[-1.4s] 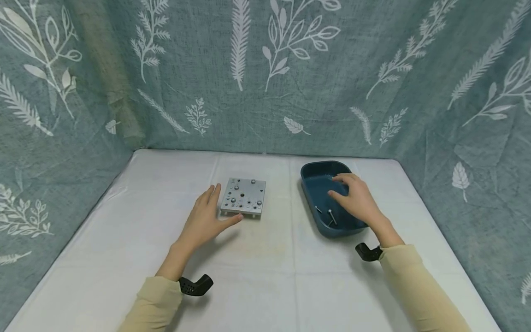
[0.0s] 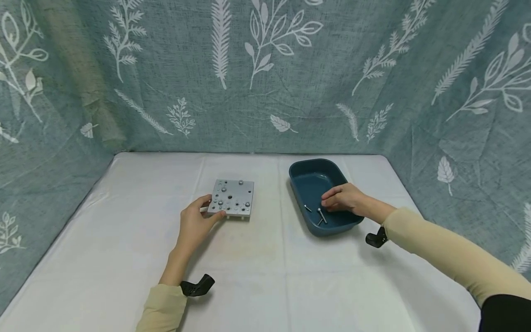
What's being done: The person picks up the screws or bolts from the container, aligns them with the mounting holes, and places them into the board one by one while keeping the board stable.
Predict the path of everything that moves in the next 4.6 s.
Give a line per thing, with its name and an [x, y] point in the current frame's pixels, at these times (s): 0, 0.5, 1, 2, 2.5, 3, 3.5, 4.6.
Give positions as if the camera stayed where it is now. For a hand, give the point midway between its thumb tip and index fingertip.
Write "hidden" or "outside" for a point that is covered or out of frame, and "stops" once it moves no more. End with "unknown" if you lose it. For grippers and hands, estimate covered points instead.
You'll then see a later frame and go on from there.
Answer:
long silver bolt: [321, 215] [321, 218] [320, 219] [313, 207] [321, 196] [294, 185] [264, 190] [235, 192]
right hand: [311, 201] [305, 208] [303, 210] [301, 207] [304, 186] [288, 174] [259, 180] [230, 185]

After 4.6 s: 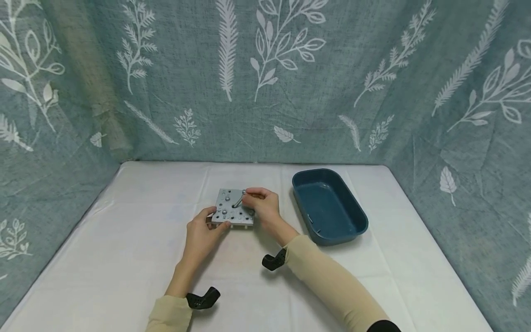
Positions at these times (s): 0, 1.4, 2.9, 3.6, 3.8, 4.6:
right hand: [234, 193] [225, 204] [301, 201] [298, 203] [296, 202] [296, 211]

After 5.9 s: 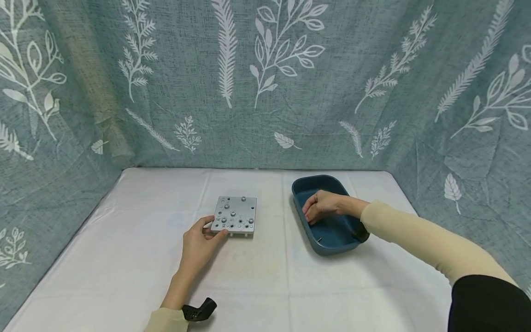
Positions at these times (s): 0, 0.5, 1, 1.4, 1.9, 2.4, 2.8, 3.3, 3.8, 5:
small silver screw: hidden [306, 226] [303, 215] [301, 200] [269, 201] [244, 210] [239, 216] [240, 219] stops
right hand: [294, 216] [292, 220] [292, 210] [290, 196] [261, 195] [235, 204] [230, 210] [231, 212] [230, 215] [229, 218]

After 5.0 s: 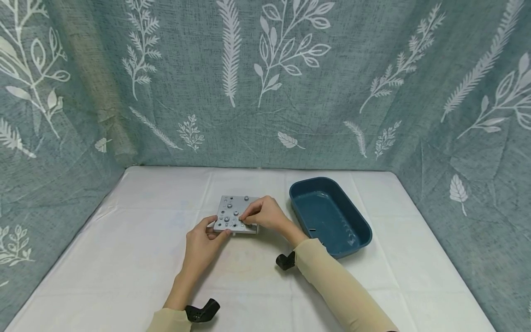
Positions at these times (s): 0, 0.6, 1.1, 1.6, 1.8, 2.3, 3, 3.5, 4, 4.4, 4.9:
small silver screw: [313, 230] [313, 230] [313, 230] [313, 230] [313, 230] [313, 230] [312, 230] [312, 231] [312, 229] [309, 222] [310, 205]
right hand: [232, 218] [233, 217] [252, 194] [289, 194] [293, 204] [297, 220] [297, 226] [297, 227] [298, 228] [296, 220] [299, 204]

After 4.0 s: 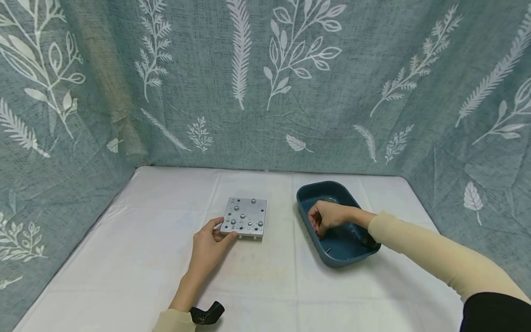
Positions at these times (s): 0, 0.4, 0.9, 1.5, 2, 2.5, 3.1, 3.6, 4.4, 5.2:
small silver screw: [319, 233] [316, 226] [318, 209] [300, 205] [272, 216] [247, 216] [242, 225] stops
right hand: [304, 231] [303, 224] [306, 208] [288, 202] [262, 212] [238, 210] [233, 218] [232, 223] [231, 225] [237, 218]

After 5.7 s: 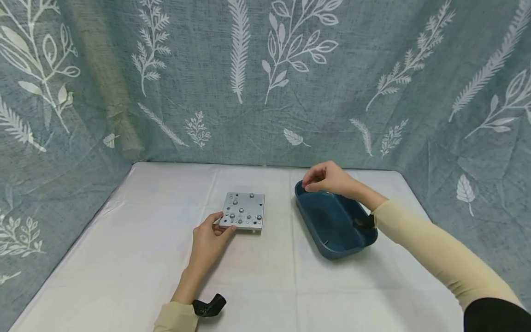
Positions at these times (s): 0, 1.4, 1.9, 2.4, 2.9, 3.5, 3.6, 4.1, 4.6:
small silver screw: hidden hidden hidden hidden [319, 229] [316, 221] [316, 213] [290, 192] [260, 211]
right hand: [292, 188] [309, 234] [307, 226] [306, 230] [305, 228] [304, 216] [305, 208] [278, 186] [252, 205]

